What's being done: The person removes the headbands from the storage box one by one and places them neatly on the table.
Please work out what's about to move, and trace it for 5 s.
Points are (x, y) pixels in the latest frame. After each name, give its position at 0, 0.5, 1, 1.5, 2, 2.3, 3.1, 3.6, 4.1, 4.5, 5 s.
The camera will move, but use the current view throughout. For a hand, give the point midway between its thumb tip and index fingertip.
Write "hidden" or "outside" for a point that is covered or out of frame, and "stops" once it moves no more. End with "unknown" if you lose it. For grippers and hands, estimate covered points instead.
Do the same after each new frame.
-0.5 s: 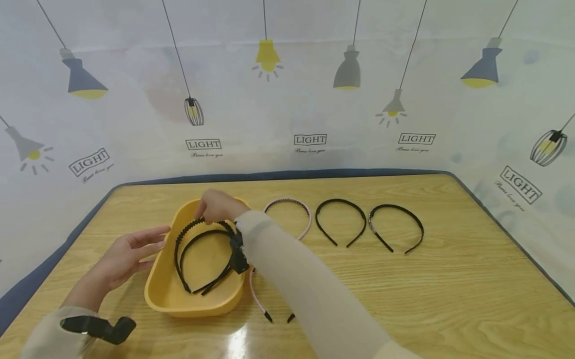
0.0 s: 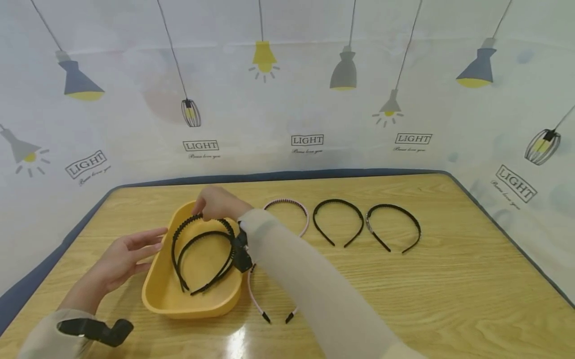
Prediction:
thick black ridged headband: (203, 247) (204, 244) (199, 241) (205, 232) (218, 225) (230, 222) (259, 220) (275, 223) (290, 226) (302, 229) (313, 234)
right hand: (205, 214) (206, 209) (198, 206) (201, 197) (215, 190) (226, 188) (254, 187) (269, 190) (283, 194) (294, 197) (305, 201)

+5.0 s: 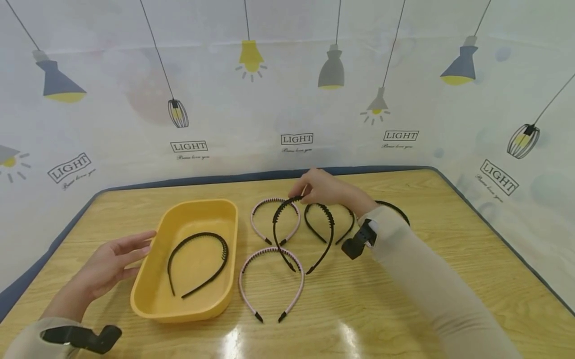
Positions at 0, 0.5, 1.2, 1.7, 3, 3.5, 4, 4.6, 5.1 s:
thick black ridged headband: (304, 232) (313, 239) (328, 250) (336, 262) (339, 282) stops
right hand: (295, 200) (304, 206) (316, 217) (323, 226) (325, 246) (324, 247) (324, 246) (323, 246) (315, 236)

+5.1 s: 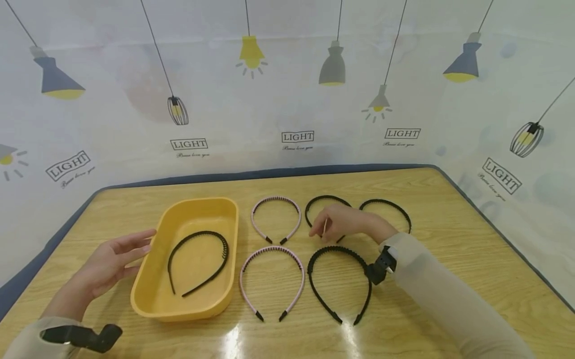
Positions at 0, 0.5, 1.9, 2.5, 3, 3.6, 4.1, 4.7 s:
right hand: (316, 234) (289, 226) (207, 223) (190, 223) (184, 223) (186, 222) (196, 224) (201, 228)

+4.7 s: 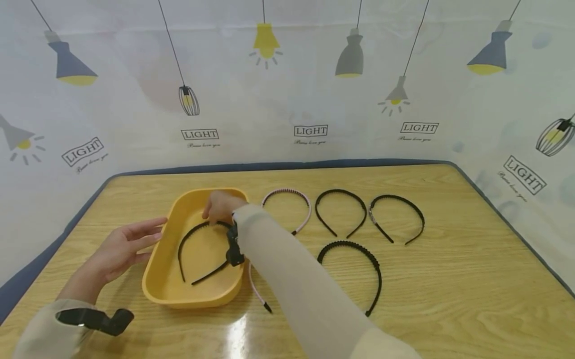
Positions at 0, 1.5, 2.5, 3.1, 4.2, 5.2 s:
thin black toothed headband: (208, 250) (207, 249) (207, 242) (211, 235) (233, 215) (280, 215)
right hand: (212, 219) (214, 218) (210, 209) (211, 200) (232, 182) (276, 182)

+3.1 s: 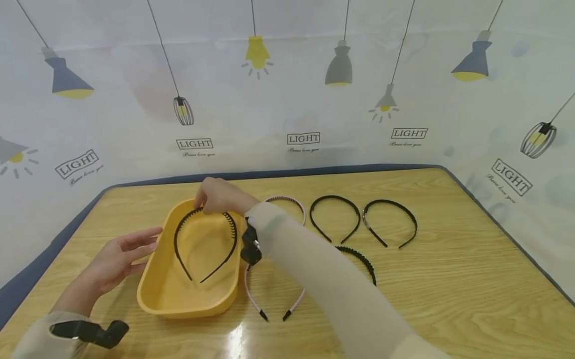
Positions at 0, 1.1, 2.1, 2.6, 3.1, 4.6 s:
thin black toothed headband: (206, 242) (228, 222) (273, 221) (298, 227) (318, 231) (377, 250)
right hand: (206, 208) (226, 189) (270, 189) (293, 192) (313, 198) (368, 215)

